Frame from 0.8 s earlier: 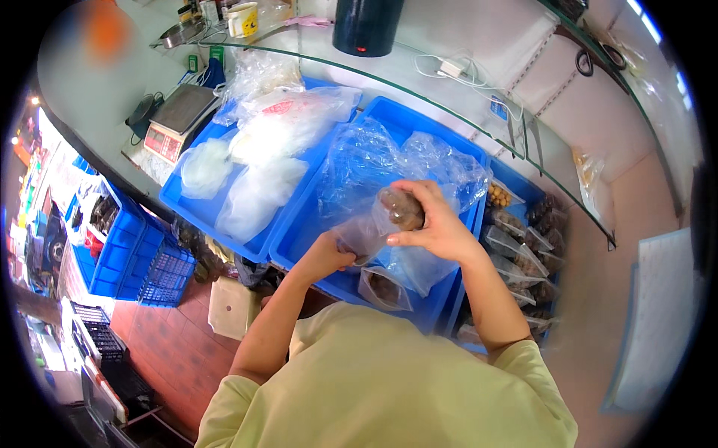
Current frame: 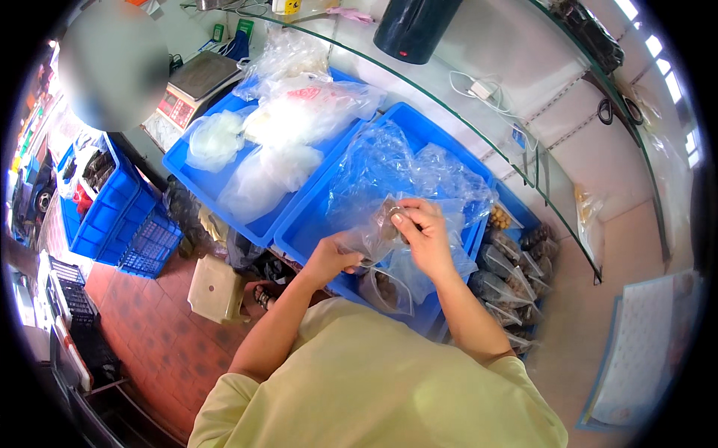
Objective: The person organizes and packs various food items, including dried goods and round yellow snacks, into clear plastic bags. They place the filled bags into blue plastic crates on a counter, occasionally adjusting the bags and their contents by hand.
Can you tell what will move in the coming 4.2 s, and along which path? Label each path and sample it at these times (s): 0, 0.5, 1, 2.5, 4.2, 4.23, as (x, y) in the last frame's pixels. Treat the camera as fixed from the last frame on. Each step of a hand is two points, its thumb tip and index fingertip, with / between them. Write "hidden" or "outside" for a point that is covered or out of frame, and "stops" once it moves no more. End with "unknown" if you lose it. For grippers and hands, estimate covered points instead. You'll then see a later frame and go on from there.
clear plastic bag of brown dried goods: (377, 232) (378, 230) (363, 240) (357, 234) (358, 242) (358, 242)
left hand: (361, 256)/(365, 239) (355, 246)/(359, 247) (352, 249)/(358, 247) (341, 248)/(347, 241) (326, 244)/(330, 239) (328, 240)/(331, 236)
right hand: (389, 224)/(392, 214) (399, 212)/(407, 211) (410, 219)/(403, 219) (401, 203)/(395, 195) (389, 242)/(389, 242) (391, 241)/(392, 240)

